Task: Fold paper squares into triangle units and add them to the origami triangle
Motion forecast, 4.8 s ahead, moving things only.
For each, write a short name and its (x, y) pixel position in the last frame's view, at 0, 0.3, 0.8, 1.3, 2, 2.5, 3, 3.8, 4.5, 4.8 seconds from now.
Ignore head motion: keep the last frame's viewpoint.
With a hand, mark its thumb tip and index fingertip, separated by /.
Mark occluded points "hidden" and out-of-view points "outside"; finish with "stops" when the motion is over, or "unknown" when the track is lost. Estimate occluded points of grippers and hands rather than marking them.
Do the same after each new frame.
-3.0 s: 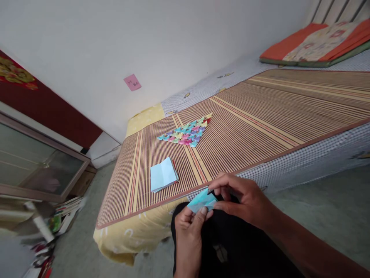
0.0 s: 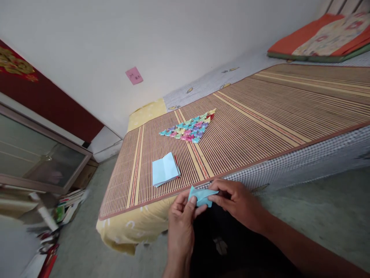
light blue folded paper piece: (202, 196) (203, 197) (208, 203) (209, 204) (217, 209) (206, 196) (203, 194) (204, 196) (207, 200) (207, 204)
left hand: (196, 196)/(197, 193) (194, 195)/(199, 198) (202, 199)/(208, 200) (213, 205)/(212, 208) (216, 204)/(214, 211) (199, 195)/(202, 203) (202, 198)/(205, 206) (199, 198)/(197, 199) (204, 199)/(198, 196) (213, 204)/(210, 213)
right hand: (209, 196)/(212, 201) (208, 195)/(211, 200) (208, 199)/(209, 202) (209, 197)/(214, 201) (212, 191)/(216, 191) (212, 203)/(210, 199) (210, 197)/(214, 203) (209, 194)/(215, 201) (206, 194)/(210, 201) (206, 192)/(213, 203)

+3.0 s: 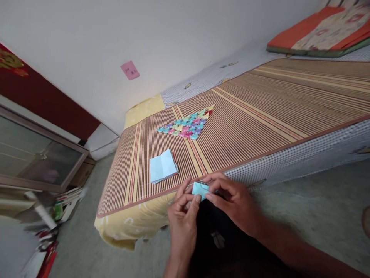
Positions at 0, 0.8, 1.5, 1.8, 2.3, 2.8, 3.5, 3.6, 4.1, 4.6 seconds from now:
light blue folded paper piece: (201, 191) (202, 192) (205, 197) (205, 201) (205, 203) (200, 202) (202, 193) (200, 194) (204, 195) (213, 201)
left hand: (199, 194)/(203, 202) (197, 195)/(195, 195) (201, 195)/(195, 192) (211, 200)/(208, 208) (201, 194)/(200, 202) (192, 191)/(193, 201) (192, 190)/(196, 199) (191, 191)/(195, 198) (198, 193)/(198, 194) (200, 192)/(206, 206)
right hand: (208, 194)/(212, 199) (207, 191)/(213, 197) (204, 190)/(207, 197) (204, 188)/(211, 199) (201, 202)/(212, 208) (210, 186)/(216, 195) (202, 197)/(211, 206) (204, 191)/(211, 203) (206, 193)/(211, 199) (206, 199)/(201, 198)

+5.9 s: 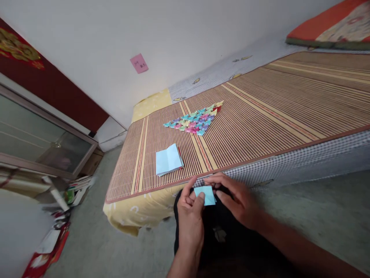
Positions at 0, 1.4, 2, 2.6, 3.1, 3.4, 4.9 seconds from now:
left hand: (205, 191)/(195, 176) (207, 191)/(203, 184) (204, 192)/(207, 199) (206, 191)/(210, 197) (204, 191)/(208, 195) (209, 192)/(214, 202) (200, 196)/(204, 192)
right hand: (216, 189)/(204, 184) (209, 185)/(215, 191) (212, 184)/(216, 195) (210, 188)/(214, 193) (213, 184)/(213, 189) (214, 187)/(217, 191) (212, 195)/(211, 193)

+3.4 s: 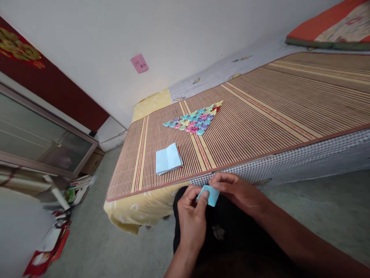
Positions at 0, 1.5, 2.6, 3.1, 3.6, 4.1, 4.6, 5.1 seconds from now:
light blue folded paper piece: (209, 195) (204, 191) (206, 198) (204, 196) (204, 197) (204, 199) (207, 204) (213, 201)
left hand: (207, 189)/(213, 199) (199, 193)/(203, 190) (200, 194)/(200, 201) (199, 195)/(199, 197) (197, 196)/(199, 200) (199, 194)/(198, 200) (205, 194)/(203, 198) (204, 192)/(203, 200)
right hand: (213, 184)/(216, 189) (210, 192)/(209, 190) (211, 193)/(215, 199) (209, 193)/(212, 195) (209, 192)/(213, 199) (209, 192)/(214, 199) (209, 197)/(216, 202) (210, 187)/(219, 198)

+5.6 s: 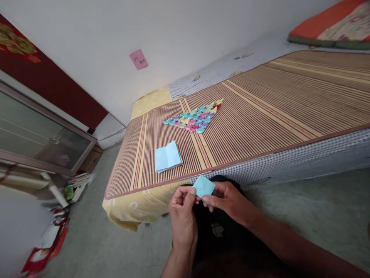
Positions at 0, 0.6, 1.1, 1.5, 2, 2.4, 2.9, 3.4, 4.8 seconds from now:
light blue folded paper piece: (203, 187) (203, 180) (203, 187) (201, 186) (201, 185) (200, 188) (201, 191) (201, 197) (199, 191)
left hand: (195, 188)/(196, 195) (202, 188)/(202, 195) (199, 185)/(200, 188) (197, 189)/(198, 187) (196, 192)/(197, 189) (196, 192)/(195, 195) (198, 192)/(197, 197) (202, 194)/(195, 188) (193, 188)/(193, 195)
right hand: (200, 199)/(204, 202) (208, 184)/(211, 192) (208, 187)/(207, 194) (209, 190)/(205, 187) (210, 190)/(210, 194) (208, 191)/(211, 196) (208, 192)/(213, 197) (207, 196)/(212, 201) (205, 192)/(209, 212)

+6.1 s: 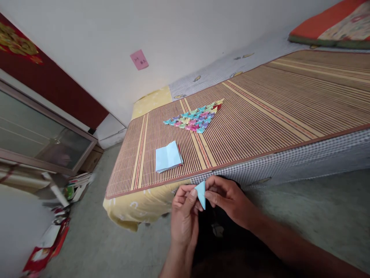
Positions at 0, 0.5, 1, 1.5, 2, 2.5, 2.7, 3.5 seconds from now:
light blue folded paper piece: (201, 193) (209, 190) (207, 193) (203, 195) (202, 189) (204, 192) stops
left hand: (197, 189)/(196, 189) (204, 190)/(202, 192) (204, 196)/(203, 192) (198, 194)/(198, 194) (201, 197)/(203, 193) (202, 192)/(202, 197) (203, 191)/(202, 194) (201, 189)/(197, 190)
right hand: (204, 192)/(207, 196) (211, 188)/(207, 188) (212, 189)/(202, 191) (212, 197)/(204, 195) (210, 191)/(206, 194) (209, 189)/(211, 196) (210, 188)/(212, 195) (207, 186)/(210, 186)

